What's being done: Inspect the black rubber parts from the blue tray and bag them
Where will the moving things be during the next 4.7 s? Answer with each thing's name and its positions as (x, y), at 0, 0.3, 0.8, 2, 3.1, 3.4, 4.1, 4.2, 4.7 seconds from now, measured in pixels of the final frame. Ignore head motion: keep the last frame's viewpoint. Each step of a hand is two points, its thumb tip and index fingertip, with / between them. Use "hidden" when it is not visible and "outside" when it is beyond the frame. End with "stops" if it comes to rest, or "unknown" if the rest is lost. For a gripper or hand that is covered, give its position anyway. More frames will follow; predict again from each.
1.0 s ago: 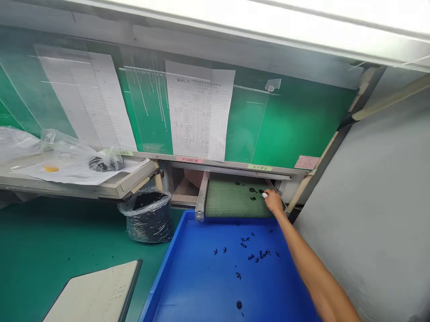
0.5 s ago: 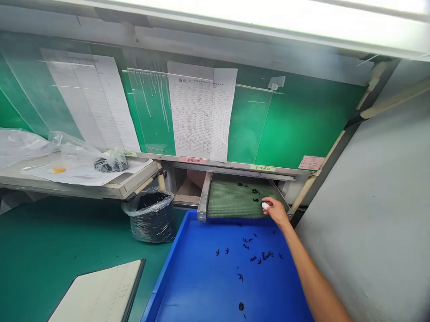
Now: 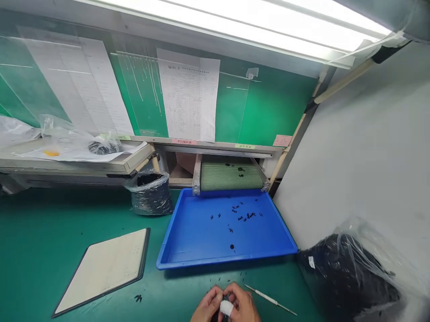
round black rubber part: hidden hidden (222, 304) (207, 320) hidden hidden hidden hidden hidden
round black rubber part: (241, 169) (241, 169) (241, 169) (241, 172) (233, 244) (226, 305) (218, 292) (217, 293) (222, 286)
left hand: (223, 296)/(223, 307) (232, 303)/(229, 319) (225, 286)/(228, 284) (213, 276)/(216, 277) (231, 309)/(227, 321) (224, 290)/(224, 306) (215, 281)/(217, 284) (216, 284)/(220, 282) (227, 282)/(230, 279)
right hand: (225, 309)/(223, 301) (233, 316)/(232, 314) (247, 283)/(242, 283) (244, 172)/(241, 171) outside/(235, 321) (235, 294)/(231, 288) (219, 316)/(207, 314) (216, 318)/(207, 316) (228, 315)/(218, 304)

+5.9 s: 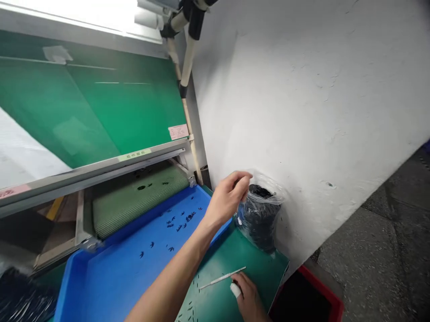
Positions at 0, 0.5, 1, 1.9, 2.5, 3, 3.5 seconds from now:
round black rubber part: (141, 188) (141, 188) (141, 188) (141, 188) (141, 188) (149, 195) outside
left hand: (248, 177)/(253, 180) (274, 175)/(275, 174) (192, 283)/(198, 283) outside/(162, 319) unknown
right hand: (238, 285)/(230, 281) (235, 289)/(228, 283) (218, 285)/(216, 264) (182, 299)/(174, 292) (154, 199)/(146, 197) (149, 195)/(144, 196) outside

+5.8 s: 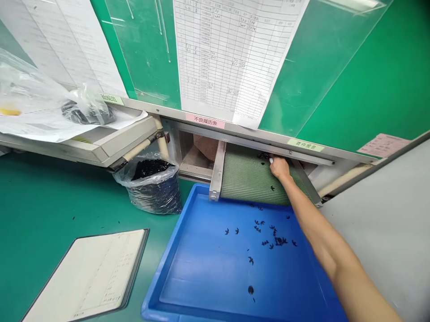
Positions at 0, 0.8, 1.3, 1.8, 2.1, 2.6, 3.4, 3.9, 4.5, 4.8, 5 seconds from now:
round black rubber part: (269, 159) (270, 234) outside outside outside outside outside outside outside hidden hidden
round black rubber part: (251, 290) (251, 290) (251, 290) (251, 290) (251, 290) (251, 290) (251, 290) (251, 290) (251, 290) (253, 285) (255, 282)
right hand: (273, 163)/(269, 157) (275, 243)/(271, 229) outside outside outside outside outside outside outside outside outside

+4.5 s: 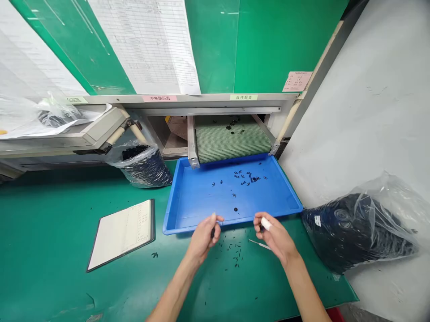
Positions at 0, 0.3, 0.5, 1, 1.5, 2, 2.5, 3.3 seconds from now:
metal trimming tool: (267, 247) (267, 247) (267, 247) (255, 249) (240, 253) (234, 254) (233, 254) hidden
round black rubber part: (236, 209) (236, 207) (236, 206) (236, 220) (230, 247) (229, 251) (229, 252) hidden
left hand: (218, 215)/(223, 220) (238, 208)/(239, 207) (238, 211)/(239, 208) (236, 215)/(237, 216) (228, 246)/(233, 248) (225, 250)/(231, 253) (225, 250)/(232, 255) (229, 249)/(233, 249)
right hand: (260, 221)/(255, 218) (270, 245)/(266, 241) (271, 239)/(267, 236) (265, 241)/(262, 247) (248, 259)/(242, 258) (248, 261)/(235, 256) (247, 259)/(237, 258) (236, 257)/(233, 262)

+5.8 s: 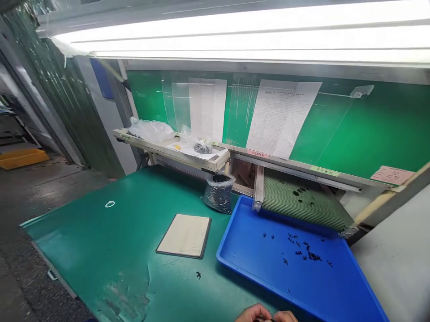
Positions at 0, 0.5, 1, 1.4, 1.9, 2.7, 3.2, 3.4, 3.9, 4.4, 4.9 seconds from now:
round black rubber part: hidden hidden (249, 236) (273, 288) outside hidden hidden hidden hidden hidden hidden
round black rubber part: hidden hidden (250, 234) (275, 287) outside outside outside outside hidden hidden hidden

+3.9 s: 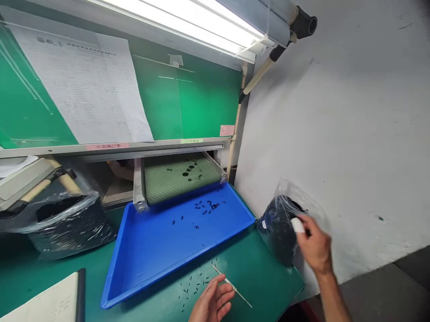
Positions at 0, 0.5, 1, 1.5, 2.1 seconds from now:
small black rubber piece: hidden hidden (219, 202) (215, 206) (194, 293)
left hand: (217, 277)/(224, 276) (208, 280)/(215, 282) (192, 287)/(193, 284) (188, 283)/(195, 284) (194, 287)/(199, 288)
right hand: (292, 223)/(291, 218) (246, 250)/(237, 247) (221, 218)/(214, 216) (218, 209)/(215, 208) (209, 291)/(199, 289)

